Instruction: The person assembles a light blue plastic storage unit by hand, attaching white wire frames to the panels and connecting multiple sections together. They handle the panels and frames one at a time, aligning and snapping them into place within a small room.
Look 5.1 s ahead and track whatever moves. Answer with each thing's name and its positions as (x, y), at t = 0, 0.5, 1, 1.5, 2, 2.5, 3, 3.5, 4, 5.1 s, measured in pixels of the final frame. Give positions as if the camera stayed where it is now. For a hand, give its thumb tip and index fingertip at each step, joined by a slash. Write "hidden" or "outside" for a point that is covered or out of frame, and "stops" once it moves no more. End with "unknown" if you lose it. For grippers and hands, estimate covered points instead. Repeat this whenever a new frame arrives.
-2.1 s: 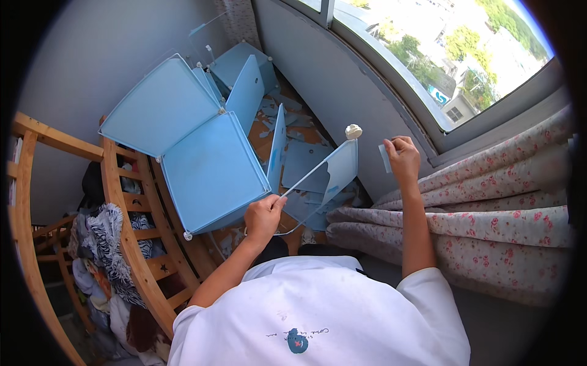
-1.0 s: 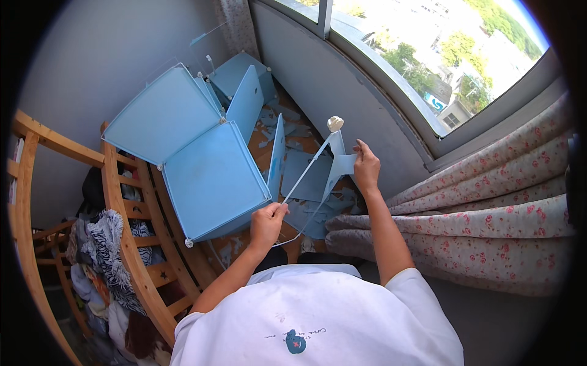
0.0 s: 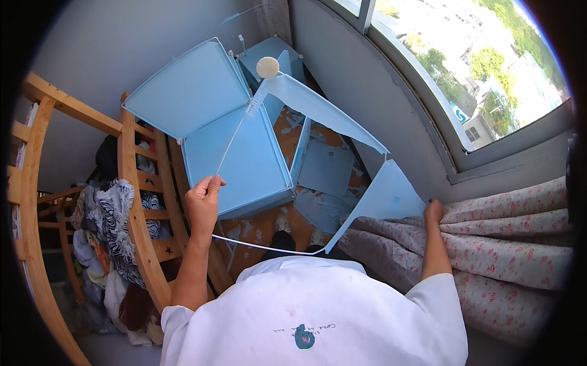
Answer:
white wire panel frame with round connector: (293, 169) (339, 177) (304, 167) (300, 168) (277, 170) (276, 161) (279, 157) (267, 160) (253, 150) (289, 149)
large torn blue plastic sheet: (390, 197) (372, 186) (373, 193) (373, 197) (361, 185) (360, 179) (367, 190) (386, 195) (369, 166) hidden
long blue plastic strip: (326, 110) (394, 146) (345, 115) (339, 112) (288, 101) (270, 101) (290, 107) (235, 136) (226, 147) (204, 180)
left hand: (219, 177)/(223, 187) (268, 206)/(266, 211) (235, 195)/(241, 207) (244, 187)/(250, 198) (202, 175)/(211, 185) (203, 174)/(209, 180) (295, 144)/(284, 102) (344, 126)/(324, 124) (256, 70)/(243, 86) (321, 108)/(294, 125)
right hand: (432, 204)/(430, 201) (384, 151)/(403, 135) (372, 155)/(378, 160) (367, 160)/(379, 161) (359, 140)/(367, 147) (361, 132)/(371, 141) (361, 139)/(374, 151) (356, 142)/(374, 150) (364, 146)/(377, 154) (348, 116)/(345, 116)

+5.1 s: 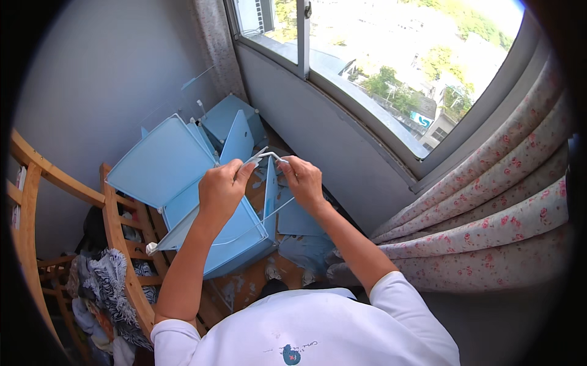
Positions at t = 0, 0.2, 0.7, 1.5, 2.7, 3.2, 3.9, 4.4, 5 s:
white wire panel frame with round connector: (238, 201) (242, 207) (236, 211) (239, 213) (230, 213) (167, 213) (149, 208) (145, 206) (139, 213)
long blue plastic strip: (179, 233) (183, 238) (186, 243) (192, 244) (164, 245) (139, 272) (131, 268) (133, 264) (130, 271)
left hand: (252, 164)/(237, 182) (257, 173)/(240, 190) (262, 181)/(244, 198) (267, 185)/(252, 198) (226, 189)/(211, 199) (99, 219)/(115, 229) (90, 235)/(104, 242) (92, 230)/(106, 236) (87, 245)/(102, 250)
right hand: (281, 163)/(281, 164) (287, 167)/(278, 173) (289, 167)/(283, 182) (293, 176)/(288, 172) (324, 190)/(326, 191) (265, 235)/(262, 228) (239, 232)/(239, 232) (250, 231)/(248, 228) (282, 263)/(283, 260)

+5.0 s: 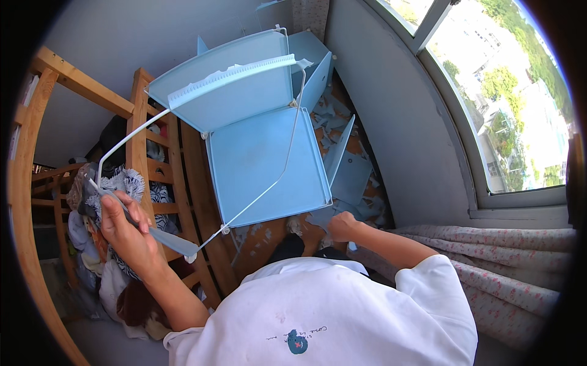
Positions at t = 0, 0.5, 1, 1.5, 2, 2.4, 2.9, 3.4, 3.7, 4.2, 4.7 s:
white wire panel frame with round connector: (202, 151) (205, 149) (346, 174) (392, 186) (411, 212) (401, 207) (410, 196) (418, 201) (410, 191) (407, 190) (401, 194)
long blue plastic strip: (172, 242) (178, 236) (287, 210) (360, 190) (384, 192) (386, 187) (388, 193) (397, 197) (401, 196) (387, 223) (406, 226)
left hand: (102, 199)/(127, 203) (110, 189)/(136, 192) (282, 154)/(301, 173) (334, 201)/(325, 204) (363, 199)/(350, 207) (369, 196)/(356, 205) (374, 197)/(360, 208) (385, 198)/(372, 210) (387, 201)/(372, 211) (421, 148)/(420, 162) (394, 121)/(403, 131)
right hand: (333, 236)/(335, 232) (304, 211)/(304, 197) (310, 188)/(315, 159) (399, 160)/(393, 167) (420, 155)/(424, 168) (410, 158)/(413, 164) (404, 170)/(399, 171) (415, 168)/(421, 185) (426, 158)/(419, 172) (397, 174)/(399, 174) (412, 177)/(413, 190)

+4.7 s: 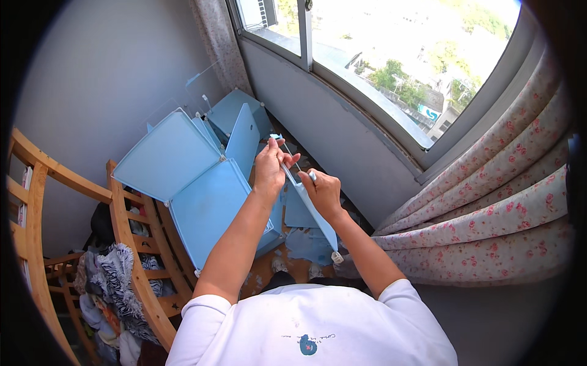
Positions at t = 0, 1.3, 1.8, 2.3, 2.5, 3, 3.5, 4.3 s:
white wire panel frame with round connector: (303, 192) (259, 161) (303, 171) (315, 174) (338, 181) (294, 164) (282, 170) (283, 196)
long blue plastic strip: (319, 218) (385, 225) hidden hidden hidden hidden hidden hidden
left hand: (270, 138)/(283, 141) (192, 152)/(201, 148) (244, 158)/(256, 157) (262, 168)/(274, 174) (271, 172)/(280, 183) (230, 159)/(243, 165) (228, 161)/(241, 166) (231, 150)/(242, 157)
right hand: (300, 174)/(313, 184) (419, 205)/(418, 216) (295, 190)/(290, 188) (269, 188)/(268, 201) (269, 190)/(271, 203) (323, 176)/(317, 183) (278, 216)/(276, 212) (300, 199)/(303, 198)

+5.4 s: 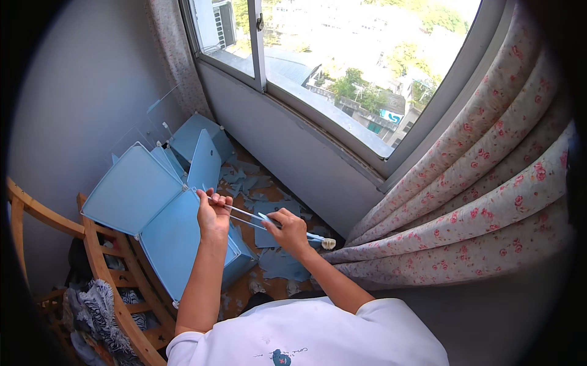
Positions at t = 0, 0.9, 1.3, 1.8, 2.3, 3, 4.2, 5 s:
white wire panel frame with round connector: (252, 220) (263, 218) (258, 223) (252, 218) (258, 193) (238, 211) (211, 211) (190, 245)
left hand: (197, 190)/(211, 190) (208, 185)/(222, 188) (206, 181)/(221, 185) (227, 189)/(239, 191) (255, 188)/(266, 197) (222, 176)/(234, 183) (200, 272)/(206, 272) (193, 293)/(197, 292)
right hand: (265, 223)/(270, 217) (307, 191)/(308, 200) (324, 198)/(326, 193) (270, 229)/(268, 237) (275, 218)/(273, 228) (324, 214)/(330, 214) (268, 222)/(261, 223) (232, 229)/(229, 231)

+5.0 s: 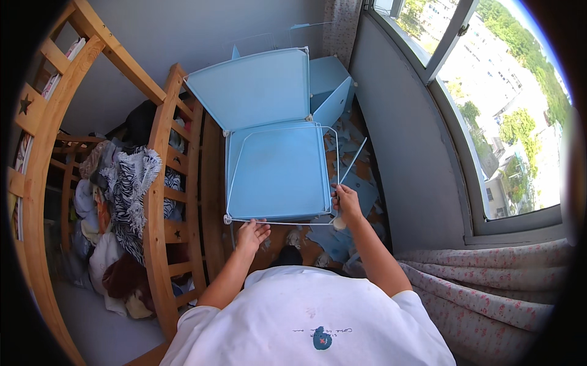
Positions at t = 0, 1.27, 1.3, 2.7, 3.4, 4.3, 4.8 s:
left hand: (253, 219)/(257, 220) (318, 181)/(320, 184) (325, 177)/(327, 181) (334, 174)/(342, 179) (340, 180)/(347, 187) (343, 176)/(349, 180) (343, 177)/(349, 176)
right hand: (337, 186)/(331, 185) (331, 195)/(323, 197) (330, 195)/(323, 198) (339, 214)/(331, 217) (339, 217)/(334, 221) (342, 215)/(350, 217) (361, 212)/(364, 216)

